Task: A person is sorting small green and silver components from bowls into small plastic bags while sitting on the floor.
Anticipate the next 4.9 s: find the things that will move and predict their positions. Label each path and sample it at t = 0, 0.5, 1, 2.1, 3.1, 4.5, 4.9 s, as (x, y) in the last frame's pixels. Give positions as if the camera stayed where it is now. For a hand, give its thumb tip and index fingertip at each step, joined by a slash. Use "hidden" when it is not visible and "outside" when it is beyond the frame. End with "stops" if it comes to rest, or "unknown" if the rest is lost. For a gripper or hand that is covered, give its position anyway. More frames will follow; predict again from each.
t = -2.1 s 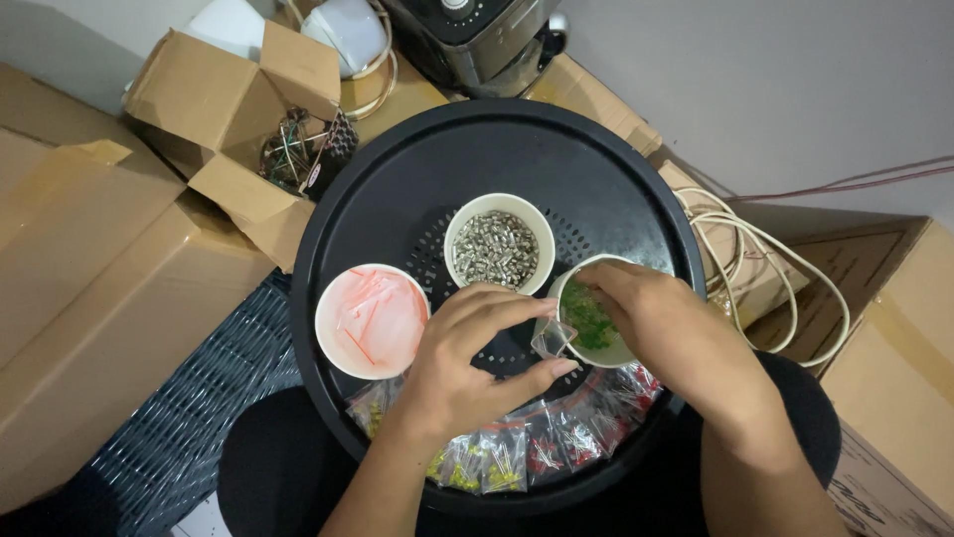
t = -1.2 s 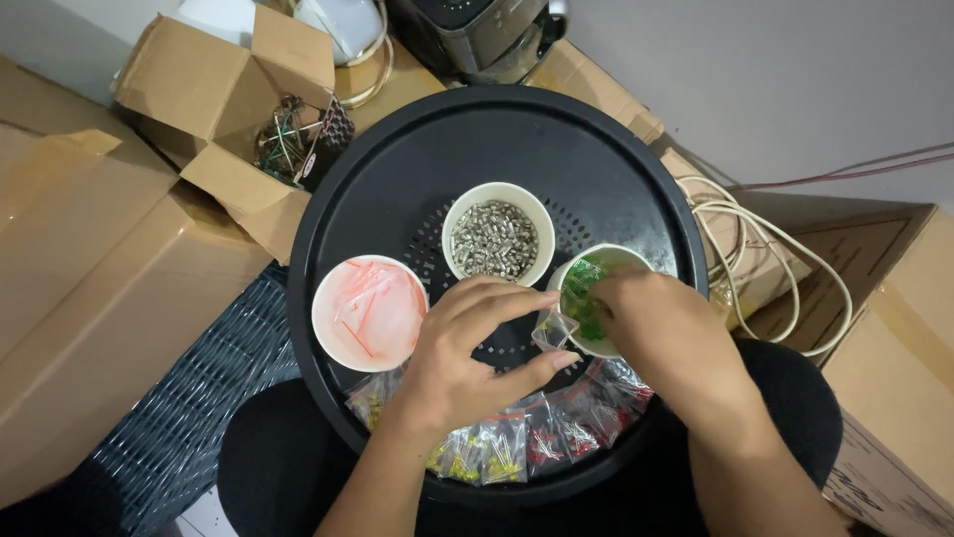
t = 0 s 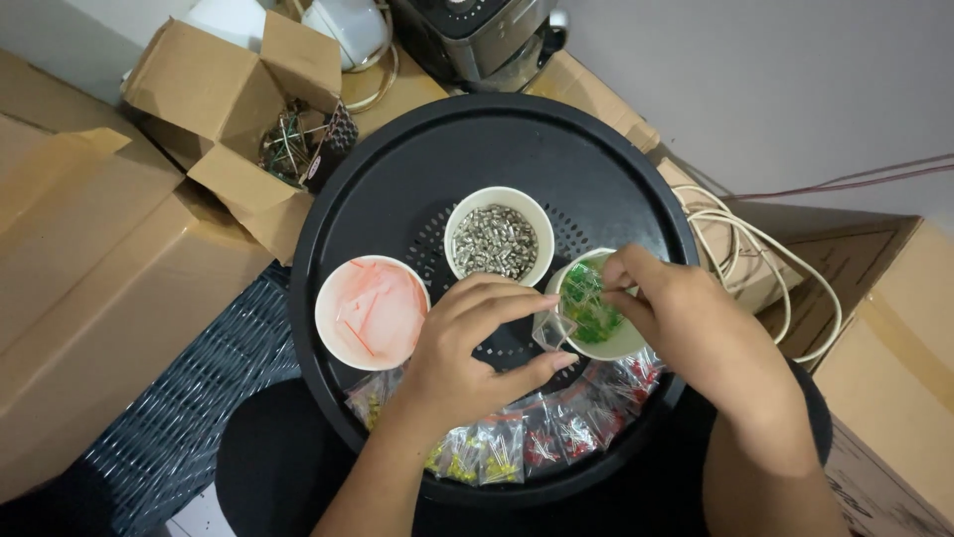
right hand: (614, 303)/(615, 287) (592, 348)/(582, 326) (587, 335)/(572, 314) (603, 336)/(597, 311) (579, 341)/(566, 317) (572, 304)/(582, 299) (573, 309)/(577, 299)

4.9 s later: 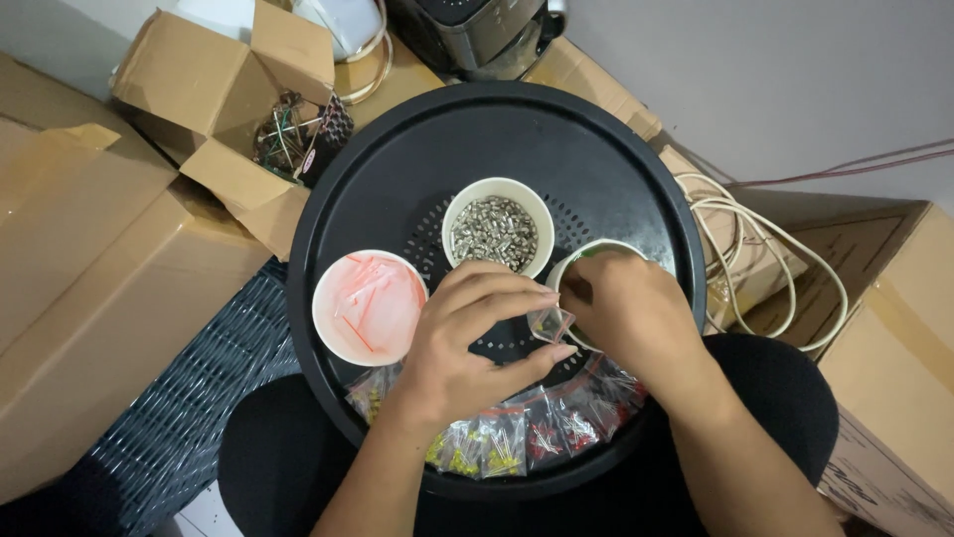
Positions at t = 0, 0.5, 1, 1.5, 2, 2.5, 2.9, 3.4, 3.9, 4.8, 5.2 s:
left hand: (560, 354)/(551, 304) (560, 353)/(549, 298) (557, 353)/(550, 297) (561, 354)/(547, 294) (561, 352)/(547, 294) (561, 353)/(548, 289) (562, 355)/(548, 297) (562, 355)/(554, 312) (564, 360)/(549, 290) (562, 356)/(542, 290) (539, 342)/(529, 265)
right hand: (572, 301)/(576, 291) (599, 279)/(602, 263) (584, 332)/(589, 312) (577, 336)/(581, 317) (597, 285)/(599, 276) (574, 311)/(589, 308) (577, 315)/(579, 302) (577, 306)/(577, 295) (583, 326)/(584, 321) (575, 330)/(574, 319) (585, 295)/(579, 282)

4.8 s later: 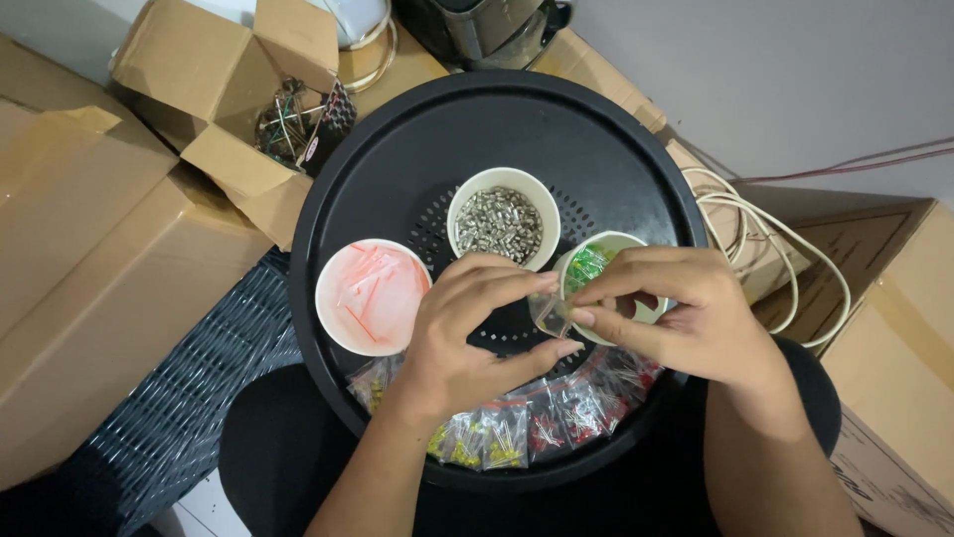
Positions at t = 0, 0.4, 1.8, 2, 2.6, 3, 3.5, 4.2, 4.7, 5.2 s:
left hand: (567, 347)/(548, 280) (545, 332)/(536, 255) (530, 331)/(534, 241) (534, 347)/(546, 278) (570, 349)/(558, 301) (558, 355)/(547, 299) (563, 355)/(552, 301) (573, 354)/(560, 299) stops
right hand: (581, 321)/(580, 310) (591, 286)/(585, 273) (573, 315)/(558, 322) (570, 318)/(565, 334) (609, 309)/(595, 289) (600, 304)/(602, 300) (603, 306)/(590, 293) (642, 310)/(622, 305) (619, 337)/(642, 310) (613, 327)/(652, 297)

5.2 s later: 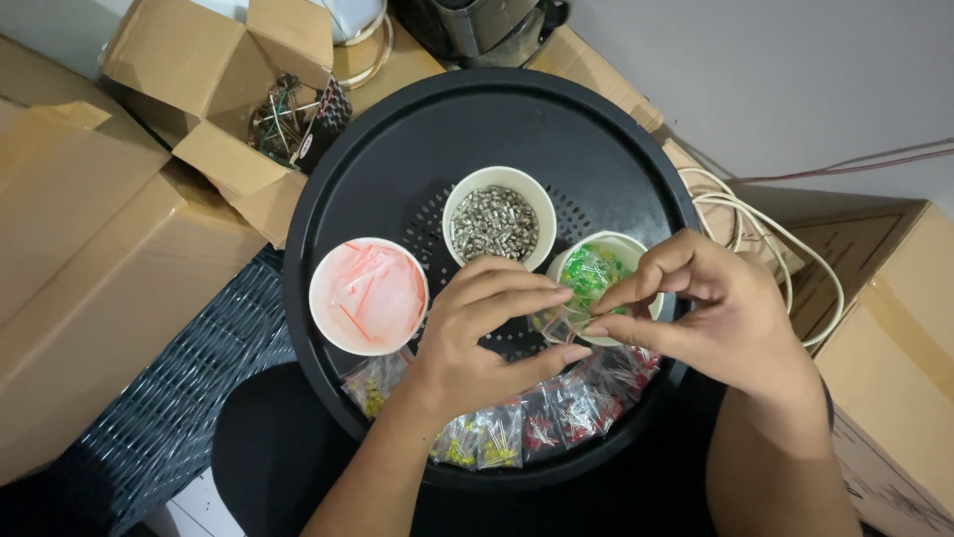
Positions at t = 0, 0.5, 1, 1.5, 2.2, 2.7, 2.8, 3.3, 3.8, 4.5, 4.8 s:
yellow LED: hidden hidden hidden hidden hidden hidden hidden (576, 286) (586, 287) (569, 305) hidden
left hand: (572, 355)/(566, 297) (568, 341)/(554, 287) (572, 346)/(557, 291) (571, 351)/(561, 293) (571, 353)/(562, 295) (573, 357)/(566, 296) (573, 356)/(565, 296) (573, 354)/(564, 296) (573, 341)/(557, 290) (568, 337)/(551, 287) (571, 339)/(553, 279)
right hand: (611, 328)/(651, 297) (606, 289)/(609, 264) (594, 318)/(588, 307) (587, 321)/(574, 301) (611, 291)/(586, 281) (594, 285)/(581, 272) (597, 288)/(577, 274) (596, 280)/(583, 269) (615, 292)/(615, 278) (600, 330)/(594, 320) (645, 293)/(658, 278)

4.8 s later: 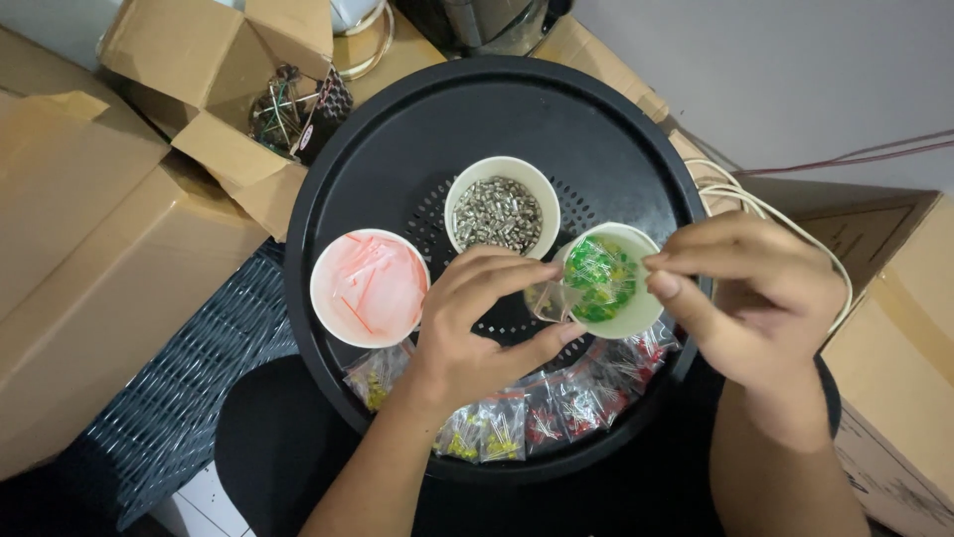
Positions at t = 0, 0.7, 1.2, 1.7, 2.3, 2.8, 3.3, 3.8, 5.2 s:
yellow LED: hidden hidden hidden hidden hidden (599, 279) (567, 307) hidden hidden
right hand: (649, 283)/(663, 267) (637, 311)/(644, 294) (606, 322)/(600, 297) (617, 285)/(617, 279) (599, 295)/(590, 288) (633, 276)/(652, 252) (593, 321)/(602, 303) (626, 277)/(639, 262) (608, 289)/(614, 273)

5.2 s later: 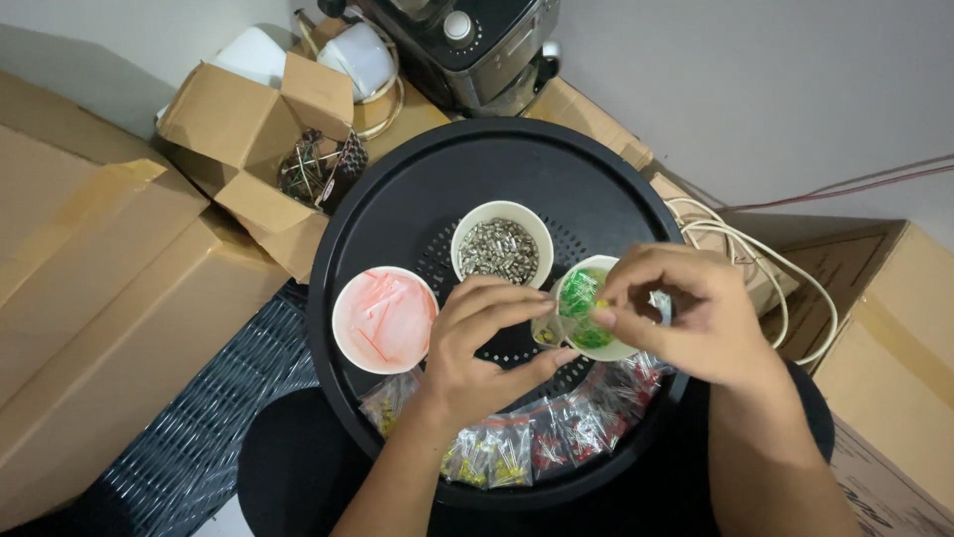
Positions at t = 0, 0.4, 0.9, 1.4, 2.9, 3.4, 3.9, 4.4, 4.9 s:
yellow LED: (601, 304) (572, 322) (556, 323) hidden hidden hidden hidden hidden hidden
left hand: (571, 346)/(552, 301) (567, 353)/(538, 291) (566, 350)/(538, 291) (562, 343)/(543, 298) (566, 348)/(551, 311) (565, 349)/(552, 311) (569, 352)/(555, 313) (570, 355)/(559, 316) (564, 365)/(554, 317)
right hand: (596, 317)/(601, 303) (568, 335)/(572, 326) (566, 333)/(569, 325) (587, 311)/(582, 293) (580, 332)/(586, 340) (589, 330)/(588, 325) (603, 319)/(593, 314) (588, 344)/(581, 328) (603, 336)/(572, 311)

